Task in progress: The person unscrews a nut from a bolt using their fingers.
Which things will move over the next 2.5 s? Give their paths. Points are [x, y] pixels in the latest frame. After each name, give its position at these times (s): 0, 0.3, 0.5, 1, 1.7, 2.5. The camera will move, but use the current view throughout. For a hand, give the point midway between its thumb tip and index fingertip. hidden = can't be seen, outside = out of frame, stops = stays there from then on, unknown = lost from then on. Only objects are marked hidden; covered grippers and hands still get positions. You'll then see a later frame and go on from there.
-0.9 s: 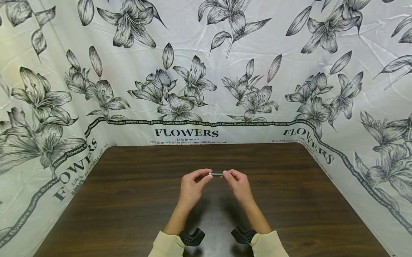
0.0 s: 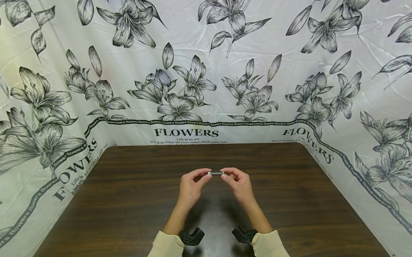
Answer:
silver metal bolt: [215, 173] [214, 173] [214, 174] [211, 183] [208, 190] [208, 191]
small silver nut: [223, 173] [225, 172] [224, 173] [222, 186] [221, 191] [220, 190]
left hand: [207, 174] [206, 174] [205, 174] [203, 184] [200, 189] [201, 191]
right hand: [217, 174] [219, 173] [218, 175] [217, 187] [215, 193] [214, 192]

